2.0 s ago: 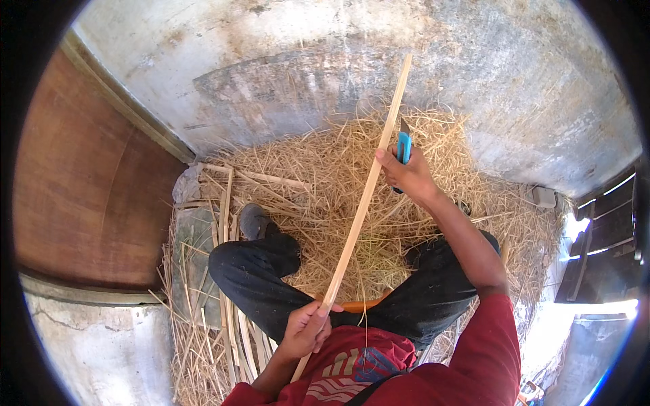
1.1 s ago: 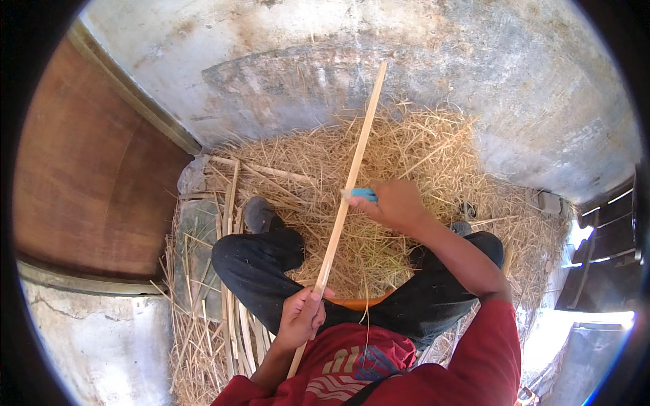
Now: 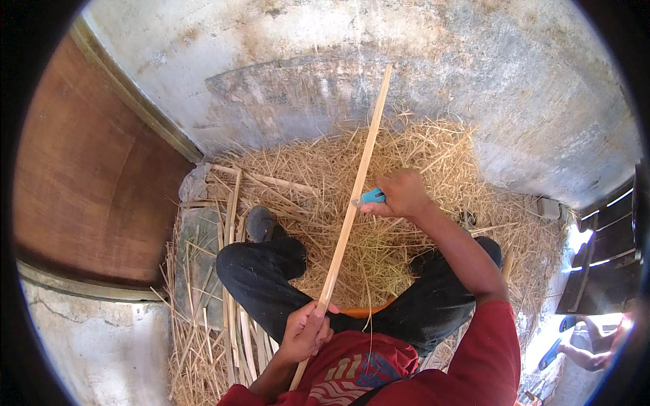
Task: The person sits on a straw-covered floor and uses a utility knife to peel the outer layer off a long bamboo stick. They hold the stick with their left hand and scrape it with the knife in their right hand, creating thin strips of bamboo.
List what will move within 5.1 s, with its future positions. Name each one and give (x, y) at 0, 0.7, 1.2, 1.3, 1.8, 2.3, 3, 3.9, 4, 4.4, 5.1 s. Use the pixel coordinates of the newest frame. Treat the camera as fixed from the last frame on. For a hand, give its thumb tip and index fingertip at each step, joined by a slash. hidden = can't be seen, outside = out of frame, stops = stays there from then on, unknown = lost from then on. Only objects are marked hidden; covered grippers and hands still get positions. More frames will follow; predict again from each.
long bamboo stick: (346, 226) (348, 238) (339, 219) (342, 222) (348, 233) (364, 232) (372, 233) (341, 231) (341, 231) (356, 229) (382, 255)
blue utility knife: (373, 197) (364, 222) (356, 242) (355, 242) (381, 169) (405, 149) hidden (368, 199) (367, 200) (388, 172) (448, 126)
left hand: (319, 307)/(335, 312) (307, 342)/(321, 345) (317, 294)/(332, 293) (319, 292)/(335, 293) (325, 306)/(337, 306) (335, 320)/(343, 317) (331, 333)/(340, 329) (325, 306)/(326, 294) (325, 305)/(327, 294) (331, 320)/(333, 305) (329, 356)/(333, 344)
right hand: (363, 207)/(384, 188) (467, 140)/(476, 156) (351, 258)/(376, 238) (349, 258)/(375, 237) (367, 174)/(392, 185) (393, 149)/(411, 160) (444, 122)/(453, 151) (351, 220)/(378, 211) (352, 217)/(379, 209) (372, 182)/(400, 182) (436, 117)/(445, 141)

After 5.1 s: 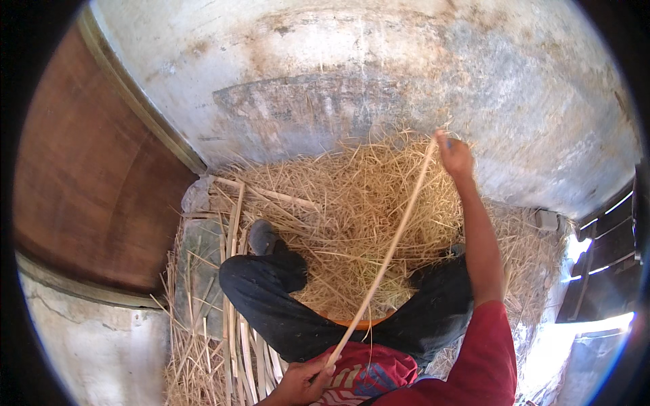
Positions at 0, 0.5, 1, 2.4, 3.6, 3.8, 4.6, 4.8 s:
long bamboo stick: (384, 268) (347, 254) (345, 251) (348, 242) (348, 247) (352, 246) (352, 252) (353, 260)
blue utility knife: (449, 144) (382, 218) (356, 260) (368, 229) (360, 277) (359, 284) (362, 257) (373, 240)
left hand: (331, 365)/(335, 353) (324, 330)/(326, 318) (325, 324)/(327, 312) (322, 343)/(320, 326) (321, 329)/(330, 317) (326, 316)/(339, 305) (328, 333)/(329, 321) (329, 338)/(330, 326)
right hand: (437, 136)/(446, 159) (371, 224)/(390, 225) (345, 276)/(372, 265) (354, 247)/(389, 227) (428, 194)/(437, 207) (353, 292)/(376, 277) (353, 263)/(382, 253) (360, 259)/(390, 251)

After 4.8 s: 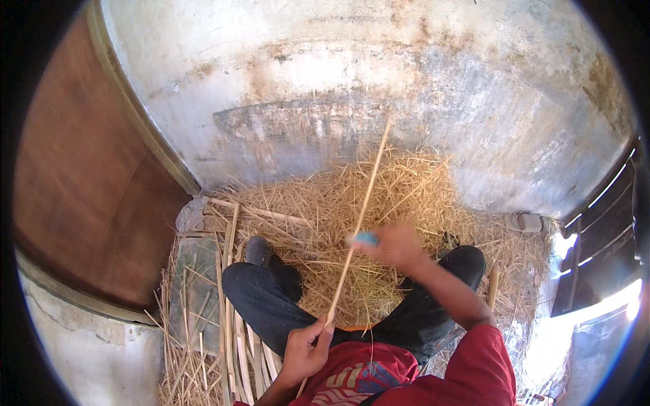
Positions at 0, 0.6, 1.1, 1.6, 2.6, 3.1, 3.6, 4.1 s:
long bamboo stick: (349, 256) (353, 261) (355, 262) (377, 276) (351, 257) (353, 260) (384, 277) (348, 259)
blue utility knife: (366, 240) (359, 277) (369, 259) (436, 176) (363, 270) (376, 231) (449, 164) hidden
left hand: (332, 329)/(331, 319) (334, 331)/(331, 322) (332, 335)/(333, 325) (335, 363)/(338, 350) (330, 322)/(343, 314) (331, 330)/(341, 318) (336, 368)/(346, 358) (317, 337)/(334, 332)
right hand: (355, 257)/(381, 249) (353, 280)/(379, 269) (357, 273)/(382, 265) (422, 168)/(434, 186) (351, 285)/(377, 273) (362, 247)/(387, 242) (434, 156)/(447, 173) (404, 231)/(411, 237)

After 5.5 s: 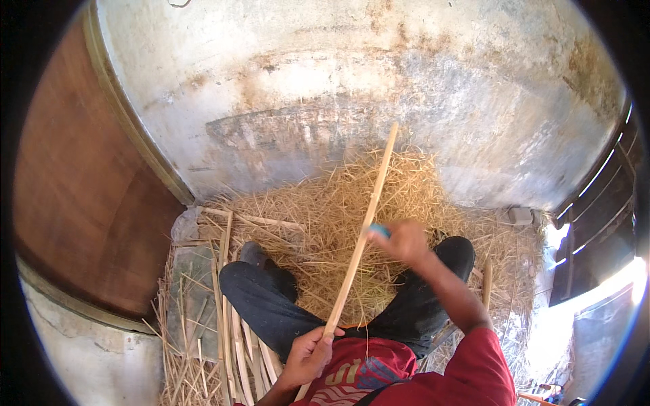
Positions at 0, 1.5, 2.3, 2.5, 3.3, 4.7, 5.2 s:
long bamboo stick: (354, 262) (339, 251) (349, 255) (346, 253) (338, 259) stops
blue utility knife: (379, 231) (373, 245) (375, 223) (348, 290) (352, 260) (353, 268) (358, 246)
left hand: (330, 337)/(342, 333) (315, 312)/(332, 319) (320, 311)/(328, 328) (319, 313)/(328, 330) (317, 316)/(325, 334) (314, 313)/(323, 332) (314, 324)/(321, 342)
right hand: (368, 242)/(386, 239) (367, 248)/(381, 249) (359, 238)/(381, 236) (343, 291)/(361, 276) (347, 261)/(365, 253) (343, 281)/(366, 272) (349, 251)/(370, 240)

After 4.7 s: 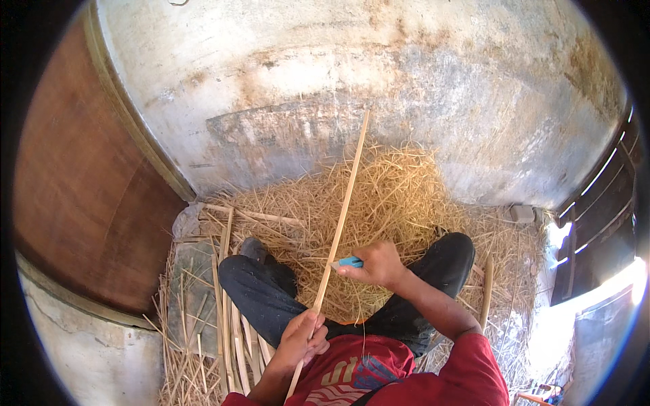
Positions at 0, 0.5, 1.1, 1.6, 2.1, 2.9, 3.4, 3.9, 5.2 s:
long bamboo stick: (332, 254) (330, 251) (356, 274) (313, 255) (329, 253) (333, 263) (333, 251) (334, 252) (337, 259)
blue utility knife: (349, 263) (354, 241) (415, 162) (358, 241) (346, 257) (352, 254) (356, 252) (347, 269) (351, 267)
left hand: (309, 309)/(318, 328) (308, 319)/(316, 337) (316, 359)/(318, 373) (299, 313)/(307, 324) (312, 315)/(317, 329) (309, 346)/(313, 357) (314, 311)/(320, 324) (312, 316)/(319, 332) (311, 326)/(317, 344)
right hand: (338, 276)/(363, 267) (345, 246)/(367, 235) (416, 153)/(428, 170) (351, 244)/(372, 247) (336, 264)/(360, 252) (414, 164)/(428, 187) (343, 267)/(367, 259) (339, 273)/(356, 259) (342, 275)/(367, 264)

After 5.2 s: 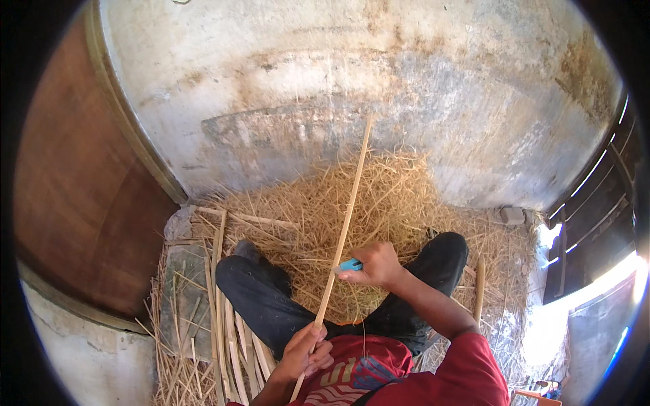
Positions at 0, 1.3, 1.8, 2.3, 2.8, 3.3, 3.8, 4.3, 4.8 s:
long bamboo stick: (337, 257) (348, 253) (331, 251) (366, 281) (337, 262) (345, 258) (358, 271) (356, 263) (338, 261)
blue utility knife: (349, 266) (350, 288) (349, 253) (431, 157) (364, 274) (356, 271) (399, 199) (381, 230) (341, 296)
left hand: (312, 324)/(319, 342) (325, 322)/(326, 335) (315, 325)/(319, 337) (325, 369)/(335, 363) (318, 334)/(319, 346) (324, 332)/(325, 342) (328, 349)/(330, 356) (329, 345)/(329, 353) (316, 335)/(320, 347)
right hand: (341, 274)/(364, 263) (342, 296)/(366, 287) (338, 267)/(364, 251) (419, 147)/(428, 165) (355, 279)/(373, 273) (345, 285)/(372, 271) (384, 200)/(397, 207) (369, 237)/(386, 237) (333, 304)/(356, 290)

